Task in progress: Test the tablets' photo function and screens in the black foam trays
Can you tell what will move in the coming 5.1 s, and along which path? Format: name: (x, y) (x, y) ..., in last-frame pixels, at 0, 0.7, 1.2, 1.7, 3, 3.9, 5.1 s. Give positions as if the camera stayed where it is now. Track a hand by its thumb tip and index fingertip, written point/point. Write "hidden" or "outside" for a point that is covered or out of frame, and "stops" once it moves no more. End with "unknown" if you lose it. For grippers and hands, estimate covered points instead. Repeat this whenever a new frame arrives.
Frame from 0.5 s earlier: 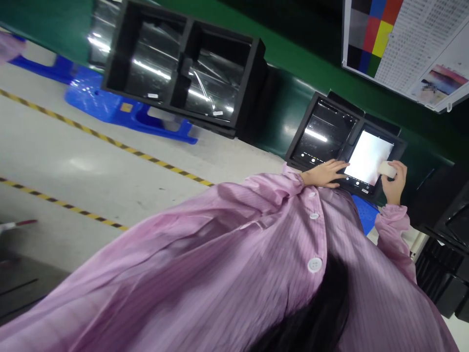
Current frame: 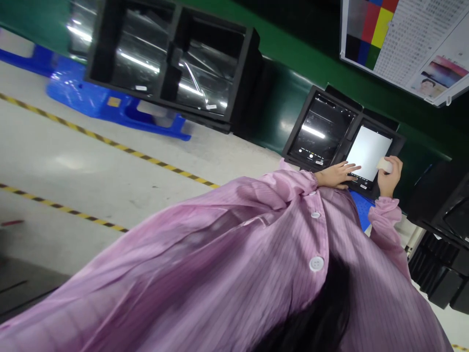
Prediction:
small white block: (385, 165) (343, 148) (338, 143) (355, 144) (399, 168) stops
left hand: (346, 189)/(354, 181) (306, 165)/(311, 158) (308, 165)/(313, 156) (309, 143)/(315, 134) (303, 136)/(316, 136) (312, 147)/(329, 143) (283, 136)/(275, 141)
right hand: (385, 172)/(384, 161) (347, 156)/(345, 143) (339, 151)/(336, 139) (355, 150)/(365, 135) (367, 148)/(382, 146) (370, 160)/(389, 147) (382, 173)/(378, 178)

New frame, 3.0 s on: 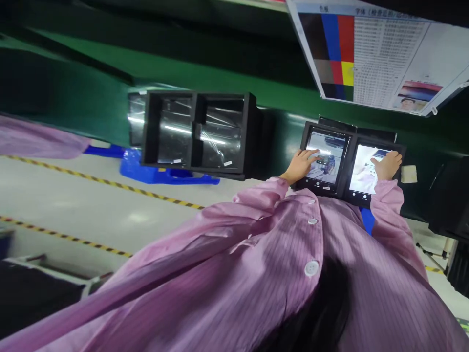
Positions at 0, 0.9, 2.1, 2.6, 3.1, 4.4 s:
black foam tray with two tablets: (350, 164) (350, 164) (340, 166) (158, 116) (181, 125) (181, 125)
black tablet: hidden hidden hidden (335, 164) (359, 162) (370, 157)
black tablet: hidden hidden hidden (322, 150) (322, 150) (330, 157)
left hand: (308, 164)/(320, 160) (318, 172)/(333, 164) (289, 171)/(284, 176) unknown
right hand: (371, 159)/(386, 154) (377, 171)/(393, 154) (390, 185)/(389, 188) (235, 145)/(253, 145) (367, 144)/(372, 140) (392, 143)/(392, 142)

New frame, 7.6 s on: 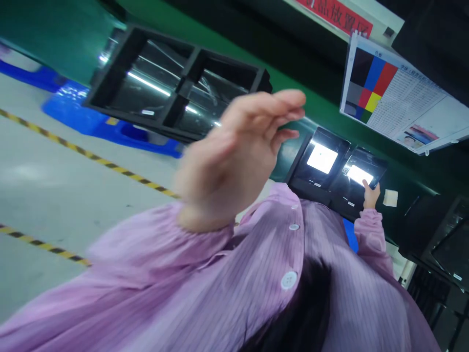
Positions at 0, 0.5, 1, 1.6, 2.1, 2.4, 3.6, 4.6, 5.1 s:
black tablet: (361, 179) (360, 174) (369, 154) (371, 159) (371, 158) (373, 156) (364, 184) stops
black tablet: (320, 159) (320, 159) (320, 159) (320, 159) (320, 159) (320, 159) (324, 160) (326, 163) (338, 179)
left hand: (258, 121)/(291, 114) (332, 200)/(327, 173) (333, 193)/(314, 163) (331, 203)/(313, 166) (332, 202)/(314, 165) (332, 203)/(314, 165) (320, 159)/(308, 141) (306, 165)/(298, 154) (307, 189)/(302, 167)
right hand: (365, 180)/(370, 179) (369, 182)/(376, 176) (374, 181)/(390, 162) (377, 188)/(396, 163) (380, 188)/(398, 162) (383, 187)/(403, 161) (387, 174)/(388, 171) (349, 145)/(346, 150) unknown

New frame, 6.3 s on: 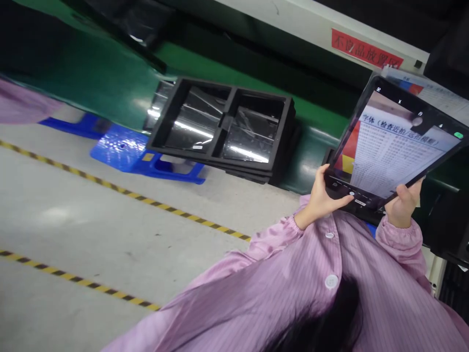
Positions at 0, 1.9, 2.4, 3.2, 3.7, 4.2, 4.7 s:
small white block: (412, 199) (412, 199) (412, 199) (413, 192) (405, 191) (406, 192) (362, 183)
black tablet: (392, 147) (347, 180) (352, 174) (357, 174) stops
left hand: (351, 197)/(329, 164) (331, 168)/(327, 182) (326, 180)/(328, 176) (348, 205)/(356, 200) (366, 208)/(377, 207) (356, 193)/(358, 182) (333, 194)/(320, 172)

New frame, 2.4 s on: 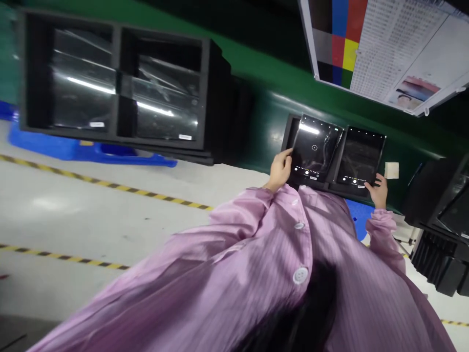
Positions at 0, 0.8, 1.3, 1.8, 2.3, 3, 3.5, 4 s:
small white block: (392, 170) (394, 165) (384, 165) (384, 166) (334, 158) (333, 159) (332, 159) (371, 152)
left hand: (291, 156)/(296, 151) (321, 183)/(330, 177) (341, 185)/(353, 183) (328, 170)/(331, 157) (306, 172)/(287, 147) (308, 170)/(294, 144) (304, 175)/(293, 146) (303, 150)/(303, 136)
right hand: (366, 182)/(376, 174) (387, 164)/(398, 158) (378, 170)/(383, 167) (377, 172)/(382, 168) (334, 167)/(331, 162) (334, 168)/(329, 163) (332, 168)/(327, 163) (362, 157)/(364, 151)

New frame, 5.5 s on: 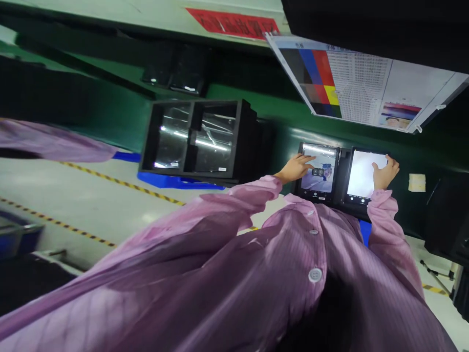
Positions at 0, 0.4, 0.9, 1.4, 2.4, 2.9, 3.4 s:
black tablet: (366, 177) (366, 177) (366, 177) (366, 177) (366, 177) (354, 191) (255, 187)
black tablet: (318, 171) (318, 171) (318, 171) (318, 171) (318, 171) (307, 181) (176, 174)
black foam tray: (341, 176) (341, 176) (341, 176) (341, 176) (341, 176) (332, 186) (222, 180)
left hand: (308, 168)/(315, 169) (309, 173)/(316, 168) (317, 178)/(324, 175) (321, 160)/(326, 150) (306, 168)/(304, 157) (299, 177)/(295, 187) (154, 184)/(176, 188)
right hand: (375, 162)/(385, 156) (370, 167)/(390, 154) (378, 174)/(391, 158) (380, 179)/(390, 158) (372, 167)/(378, 165) (375, 181)/(372, 185) (334, 159)/(330, 155)

